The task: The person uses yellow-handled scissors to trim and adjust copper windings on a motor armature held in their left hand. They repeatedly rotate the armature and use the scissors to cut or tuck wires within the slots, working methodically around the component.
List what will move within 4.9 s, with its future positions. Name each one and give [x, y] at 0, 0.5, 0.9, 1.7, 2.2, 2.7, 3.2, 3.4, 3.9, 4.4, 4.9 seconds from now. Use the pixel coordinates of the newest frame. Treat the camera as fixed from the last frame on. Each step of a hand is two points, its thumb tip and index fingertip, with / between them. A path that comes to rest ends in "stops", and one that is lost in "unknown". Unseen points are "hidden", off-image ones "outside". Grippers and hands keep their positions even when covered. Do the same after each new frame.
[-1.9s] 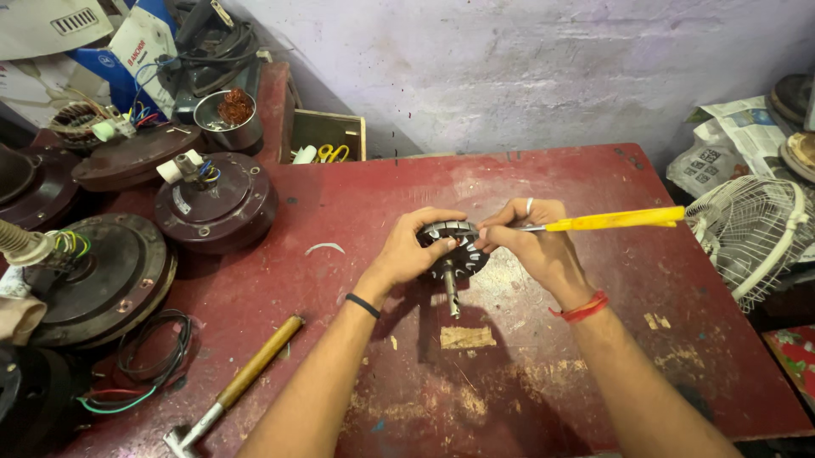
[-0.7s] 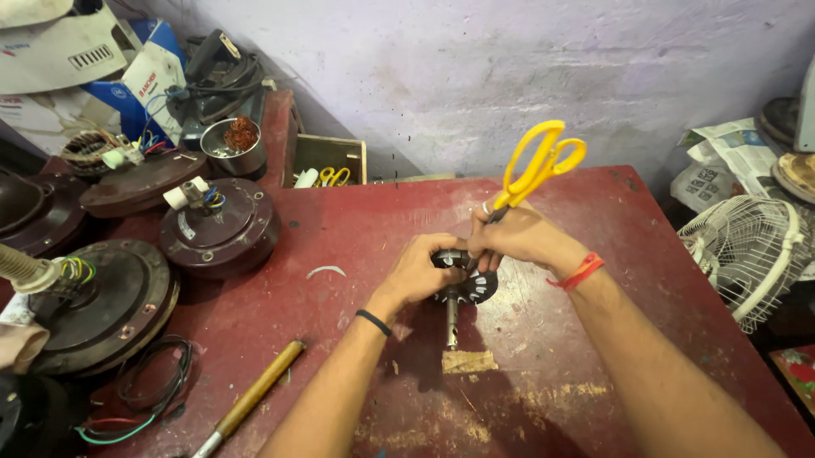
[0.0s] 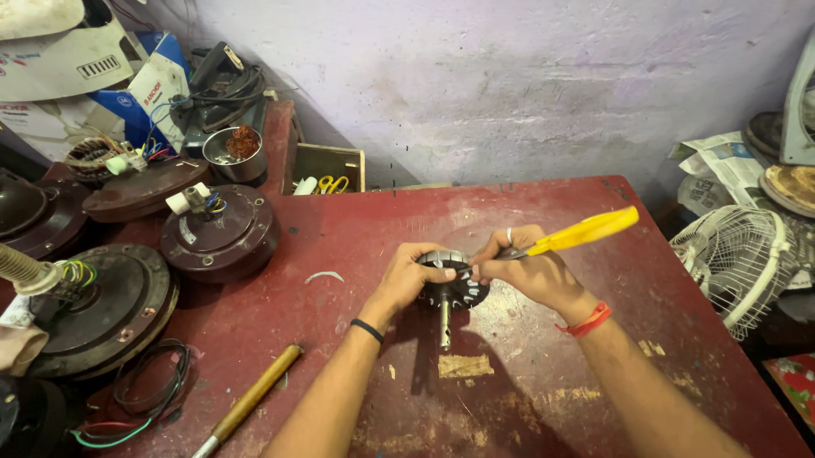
large yellow-handled scissors: [544, 246] [554, 303] [554, 252] [555, 299] [539, 315] [539, 313] [540, 312] [537, 312] [539, 312] [539, 314] [528, 331]
right hand: [480, 267]/[477, 266] [476, 281]/[476, 274] [487, 263]/[483, 264] [480, 279]/[481, 275] [475, 282]/[477, 280] [474, 283]/[476, 281] [474, 281]/[476, 278] [473, 280]/[475, 279] [473, 280]/[475, 278] [473, 281]/[475, 279] [470, 286]/[475, 288]

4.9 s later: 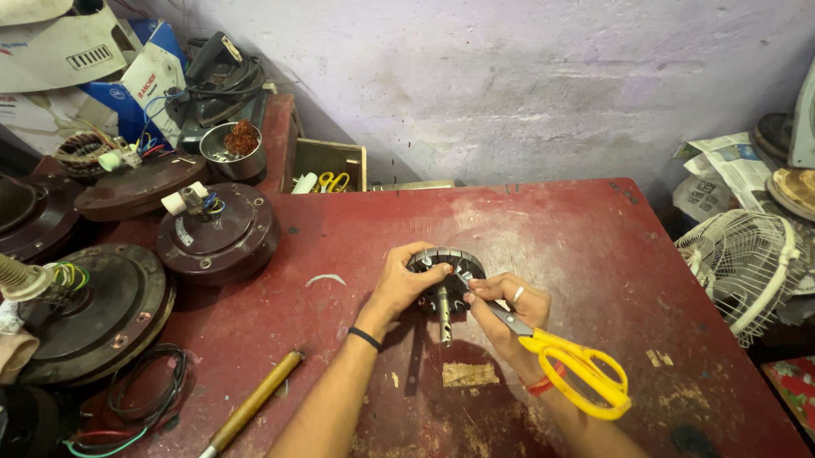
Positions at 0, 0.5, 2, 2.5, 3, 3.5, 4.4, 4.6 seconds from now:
large yellow-handled scissors: [534, 341] [532, 338] [517, 341] [510, 338] [497, 337] [538, 295] [539, 277] [542, 287]
left hand: [449, 268]/[446, 262] [448, 273]/[446, 264] [448, 270]/[445, 264] [451, 266]/[448, 259] [450, 266]/[448, 262] [434, 247]/[433, 248] [420, 260]/[402, 260] [411, 272]/[392, 228]
right hand: [474, 294]/[479, 295] [472, 292]/[477, 293] [466, 288]/[470, 288] [466, 287]/[468, 284] [460, 285]/[462, 281] [490, 256]/[485, 254] [503, 261]/[481, 287] [507, 279]/[514, 276]

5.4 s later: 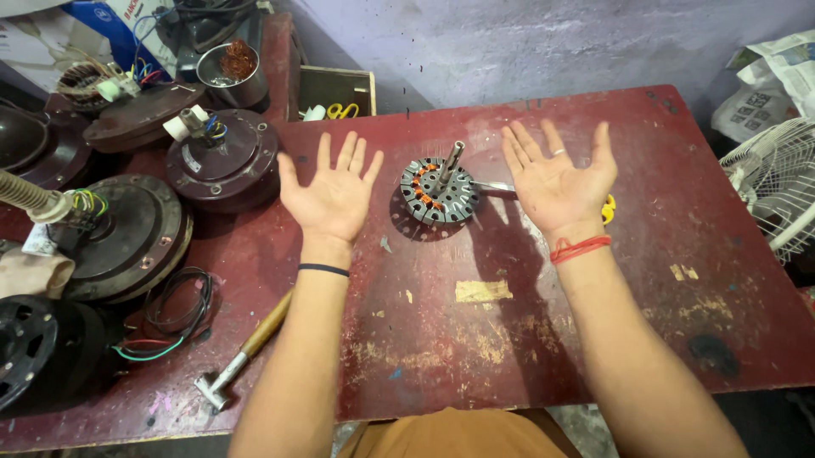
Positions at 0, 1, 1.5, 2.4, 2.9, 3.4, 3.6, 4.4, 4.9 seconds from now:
round motor armature with shaft: [439, 191] [442, 193] [457, 196] [474, 190] [461, 150] [448, 176] [443, 181] stops
large yellow-handled scissors: [560, 196] [556, 193] [586, 168] [517, 168] [513, 121] stops
left hand: [280, 156]/[328, 131] [417, 187]/[403, 177] [453, 211]/[425, 167] [489, 205]/[456, 189] [455, 140]/[428, 140] [440, 161]/[441, 152] [433, 162]/[435, 160] [445, 176]/[441, 153] [448, 186]/[448, 167]
right hand: [603, 124]/[541, 119] [493, 175]/[504, 187] [551, 183]/[571, 166] [515, 218]/[524, 188] [485, 153]/[492, 135] [476, 162]/[481, 152] [474, 164]/[472, 153] [466, 204]/[471, 213] [479, 143]/[486, 145]

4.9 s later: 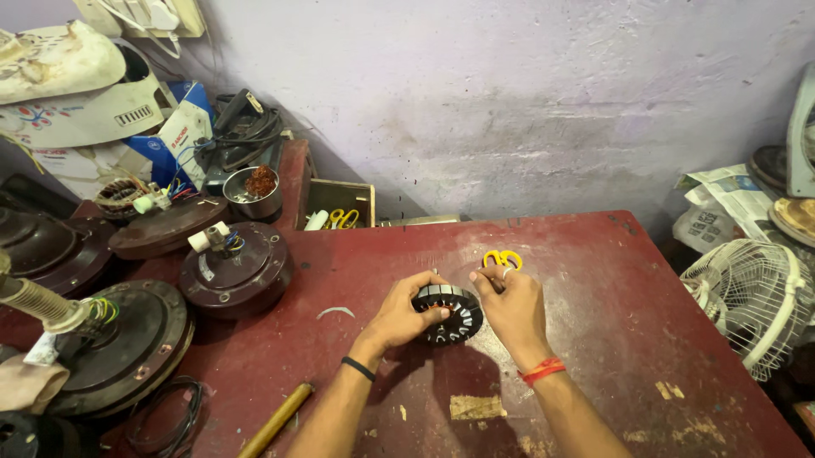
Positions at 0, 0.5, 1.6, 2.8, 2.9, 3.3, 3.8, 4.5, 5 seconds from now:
left hand: [447, 314]/[447, 295] [439, 315]/[447, 291] [429, 285]/[433, 284] [448, 304]/[443, 286] [450, 307]/[444, 286] [451, 312]/[448, 291] [433, 319]/[454, 293] [429, 320]/[449, 276] [433, 309]/[438, 285]
right hand: [474, 275]/[481, 275] [452, 273]/[456, 275] [444, 373]/[440, 369] [490, 324]/[495, 333] [493, 308]/[501, 313] [474, 274]/[481, 275] [455, 274]/[460, 273] [444, 303]/[448, 297] [444, 316]/[449, 322]

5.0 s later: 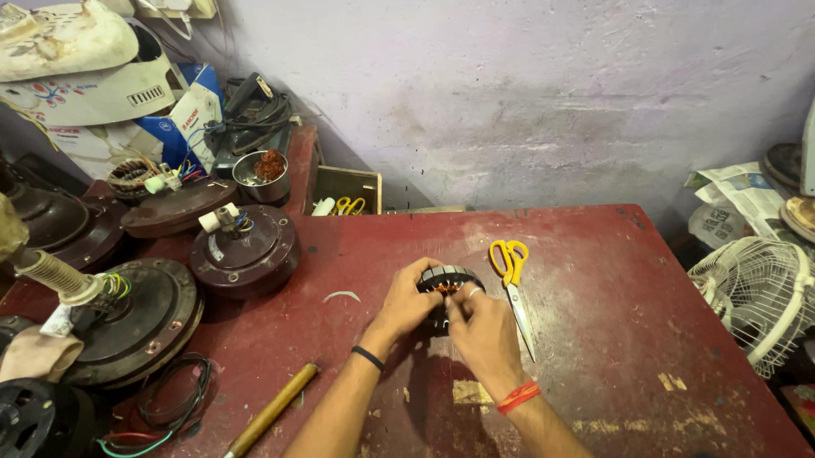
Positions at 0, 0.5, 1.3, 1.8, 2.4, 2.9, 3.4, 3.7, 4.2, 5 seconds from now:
large yellow-handled scissors: [512, 284] [512, 284] [514, 283] [547, 341] [497, 350] [471, 340] [485, 339] [467, 338] [476, 325] [478, 336]
left hand: [439, 296]/[445, 273] [431, 294]/[438, 264] [441, 278]/[447, 267] stops
right hand: [450, 302]/[455, 308] [444, 432]/[454, 432] [516, 334]/[522, 330] [471, 302]/[474, 300] [457, 295]/[462, 296] [449, 292]/[452, 291] [455, 300]/[454, 287] [448, 300]/[448, 285] [454, 291]/[453, 277] [455, 291]/[453, 286]

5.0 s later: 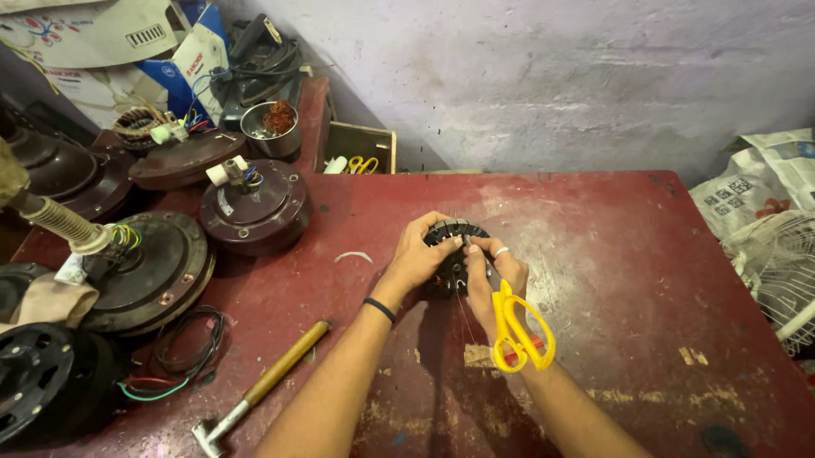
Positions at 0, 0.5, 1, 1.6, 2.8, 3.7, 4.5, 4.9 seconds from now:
large yellow-handled scissors: [502, 294] [503, 279] [506, 289] [523, 285] [539, 236] stops
left hand: [459, 240]/[457, 229] [456, 235]/[452, 228] [458, 237]/[449, 232] [460, 238]/[449, 233] [451, 246]/[449, 235] [471, 256]/[460, 241] [470, 254]/[470, 232] [473, 257]/[475, 228]
right hand: [475, 248]/[472, 243] [473, 243]/[469, 241] [475, 246]/[469, 241] [485, 248]/[478, 245] [460, 262]/[470, 261] [500, 229]/[502, 232] [486, 251]/[482, 243] [480, 254]/[480, 249]

